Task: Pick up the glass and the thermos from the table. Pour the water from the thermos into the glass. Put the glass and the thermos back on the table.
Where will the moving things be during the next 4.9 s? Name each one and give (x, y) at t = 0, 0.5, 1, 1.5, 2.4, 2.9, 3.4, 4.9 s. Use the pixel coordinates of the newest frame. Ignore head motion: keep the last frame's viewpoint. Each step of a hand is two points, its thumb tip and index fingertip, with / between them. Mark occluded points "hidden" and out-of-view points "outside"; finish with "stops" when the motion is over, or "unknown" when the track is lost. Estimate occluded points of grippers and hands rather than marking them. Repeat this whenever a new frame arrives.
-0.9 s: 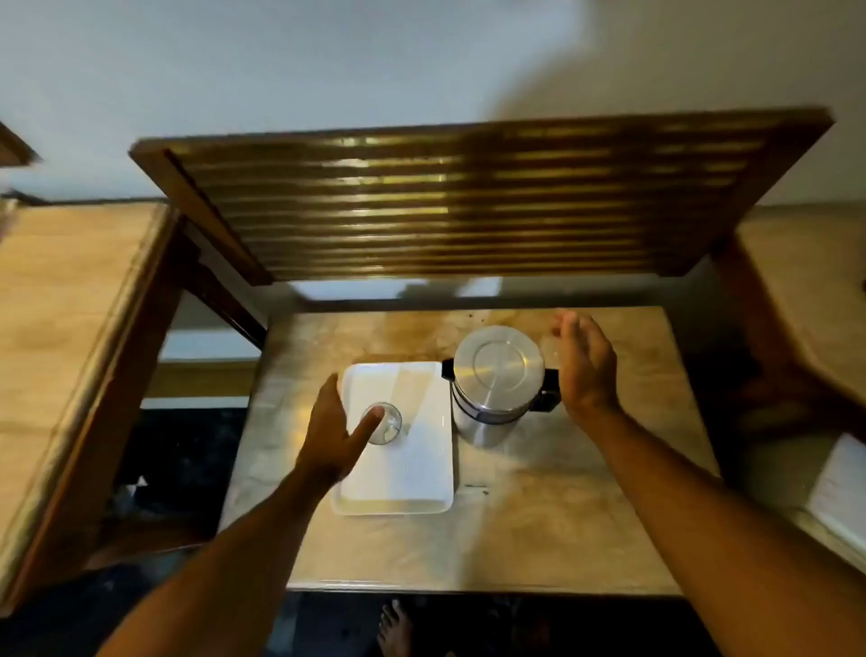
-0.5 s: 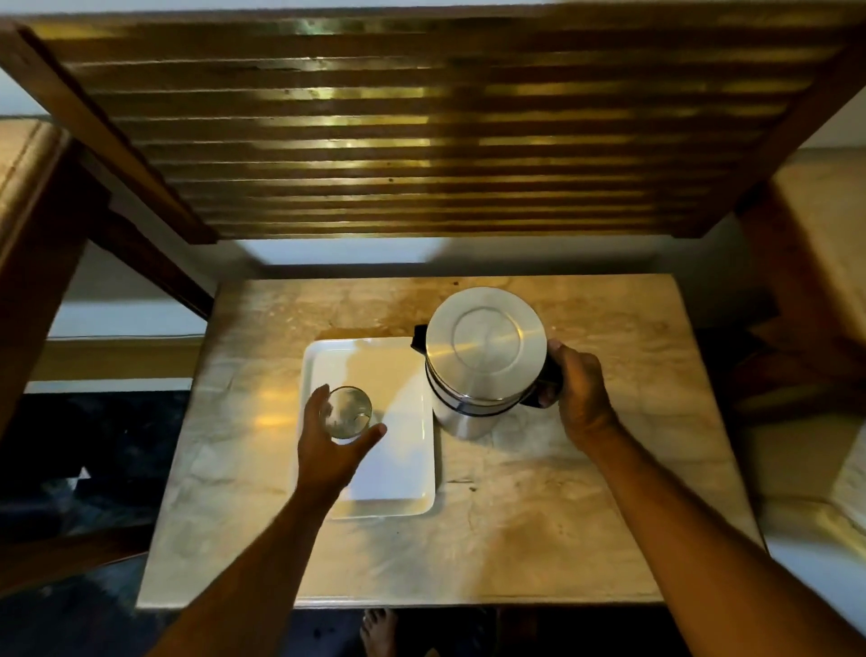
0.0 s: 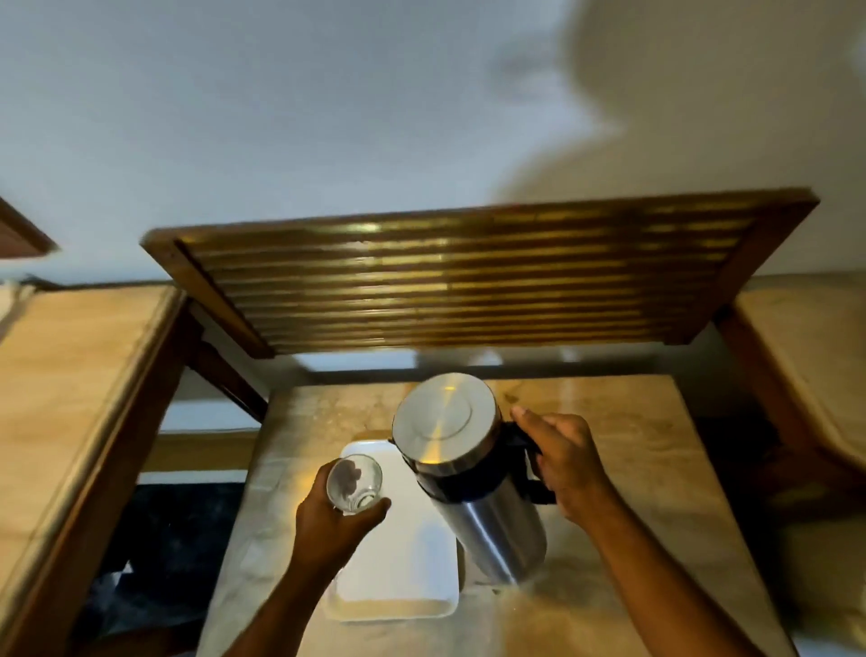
clear drinking glass: (356, 486) (56, 298) hidden hidden hidden hidden (96, 16) (408, 510)
steel thermos with blue handle: (471, 477) hidden hidden hidden hidden hidden hidden (513, 484)
left hand: (391, 512)/(355, 470) (220, 335)/(162, 239) unknown

